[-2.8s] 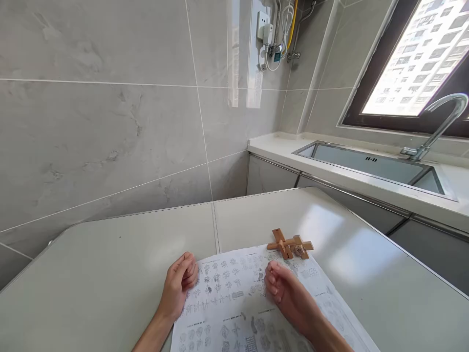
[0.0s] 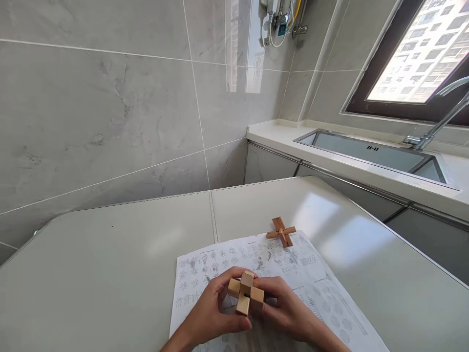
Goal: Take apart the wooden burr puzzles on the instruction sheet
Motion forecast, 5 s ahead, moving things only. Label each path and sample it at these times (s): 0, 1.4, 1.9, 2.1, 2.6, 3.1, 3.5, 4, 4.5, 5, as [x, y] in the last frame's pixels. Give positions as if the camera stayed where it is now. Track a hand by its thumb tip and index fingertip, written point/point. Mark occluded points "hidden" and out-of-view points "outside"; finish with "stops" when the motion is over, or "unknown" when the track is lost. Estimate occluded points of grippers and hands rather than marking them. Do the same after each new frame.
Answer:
light wooden notched puzzle piece: [245, 294] [242, 284] [242, 285] [242, 284] [243, 284] [244, 287] [218, 280] [186, 273] [182, 278] [182, 278]
light wooden notched puzzle piece: [245, 291] [240, 281] [240, 282] [240, 281] [241, 281] [245, 277] [248, 274] [244, 281] [244, 281] [240, 286]
light wooden notched puzzle piece: [247, 284] [249, 277] [250, 277] [248, 275] [251, 278] [255, 274] [259, 270] [253, 276] [253, 277] [250, 281]
left hand: [257, 334]/[257, 283] [257, 305]/[243, 271] [256, 306]/[244, 271] [256, 306]/[243, 271] [256, 306]/[243, 268] [255, 304]/[243, 268] [220, 287]/[215, 260] [190, 279]/[185, 254] [190, 283]/[185, 255] [189, 287]/[195, 259]
right hand: [248, 302]/[255, 314] [249, 284]/[243, 280] [248, 285]/[243, 280] [248, 290]/[242, 278] [248, 286]/[245, 281] [252, 282]/[249, 279] [254, 278]/[251, 276] [251, 285]/[247, 284] [250, 285]/[247, 285] [247, 291]/[245, 288]

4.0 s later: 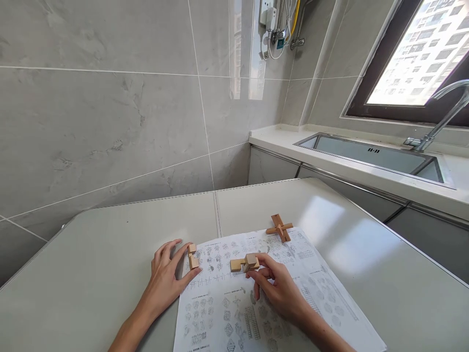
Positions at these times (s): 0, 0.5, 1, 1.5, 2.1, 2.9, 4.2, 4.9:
light wooden notched puzzle piece: [243, 265] [242, 265] [239, 269] [234, 285] stops
light wooden notched puzzle piece: [251, 262] [250, 262] [247, 265] [238, 280] [235, 280] [237, 282] [240, 292] [240, 289]
left hand: [196, 267]/[192, 246] [196, 270]/[192, 247] [195, 272]/[201, 248] [227, 295]/[233, 295] [229, 290]/[232, 299] [230, 294]/[235, 297] [234, 299]/[228, 311] [232, 295]/[228, 308]
right hand: [249, 270]/[246, 270] [248, 270]/[246, 271] [245, 274]/[244, 273] [240, 291]/[236, 286] [240, 294]/[238, 293] [238, 303]/[238, 296] [239, 307]/[243, 305] [239, 302]/[242, 297]

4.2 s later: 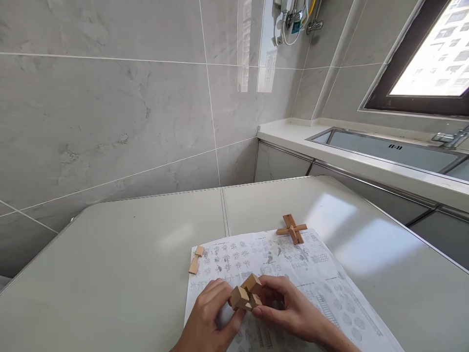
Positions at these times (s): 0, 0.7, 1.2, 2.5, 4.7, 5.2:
light wooden notched puzzle piece: [245, 291] [244, 290] [232, 277] [196, 269] [196, 274] [196, 274]
light wooden notched puzzle piece: [254, 301] [253, 297] [251, 267] [204, 272] [204, 277] [204, 277]
left hand: [244, 304]/[238, 317] [242, 299]/[238, 313] [230, 287]/[223, 306] [187, 270]/[174, 295] unknown
right hand: [250, 314]/[254, 311] [251, 308]/[252, 301] [256, 276]/[259, 276] [211, 284]/[216, 285] [309, 307]/[304, 313] [285, 224]/[281, 230]

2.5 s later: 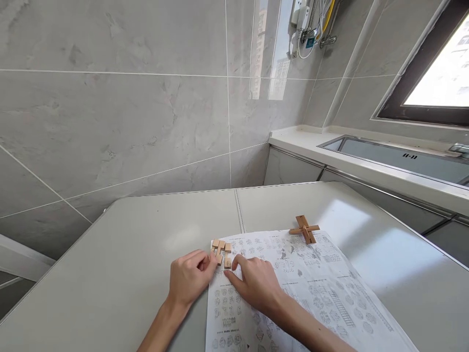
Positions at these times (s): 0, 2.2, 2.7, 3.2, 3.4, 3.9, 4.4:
dark brown slotted puzzle piece: [305, 230] [305, 230] [302, 224] [287, 251] [277, 267] [273, 288] [268, 301]
dark brown slotted puzzle piece: [304, 230] [304, 230] [303, 227] [286, 251] [277, 264] [272, 289] [270, 300]
dark brown slotted puzzle piece: [306, 230] [306, 230] [303, 226] [289, 249] [278, 262] [273, 284] [271, 296]
right hand: [231, 269]/[235, 271] [323, 290]/[317, 298] [298, 221]/[294, 226] [292, 266]/[293, 277] [286, 281]/[287, 293] [285, 283]/[293, 305] [282, 292]/[277, 298]

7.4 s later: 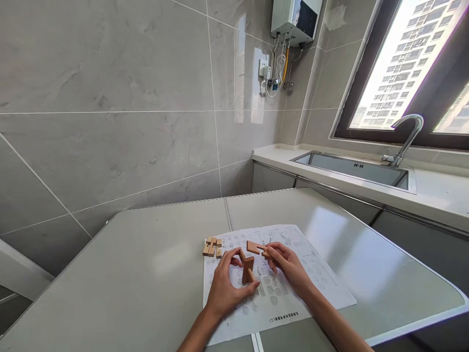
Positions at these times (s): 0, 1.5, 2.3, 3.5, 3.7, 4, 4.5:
dark brown slotted puzzle piece: [257, 249] [263, 268] [263, 268] [263, 268] [269, 262] [255, 265] [234, 268]
dark brown slotted puzzle piece: [247, 267] [236, 262] [242, 268] [252, 267] [250, 266] [240, 275] [221, 283]
dark brown slotted puzzle piece: [248, 266] [238, 261] [236, 267] [234, 267] [239, 277] [230, 286] [212, 294]
left hand: [255, 283]/[242, 249] [225, 252]/[243, 253] [231, 259]/[243, 253] [234, 250]/[240, 265] [239, 256]/[234, 263] [233, 268]/[225, 264] [209, 271]/[203, 268]
right hand: [269, 247]/[265, 252] [258, 262]/[255, 258] [243, 287]/[231, 257] [262, 258]/[253, 253] [256, 254]/[248, 248] [241, 266]/[233, 255] [227, 271]/[220, 262]

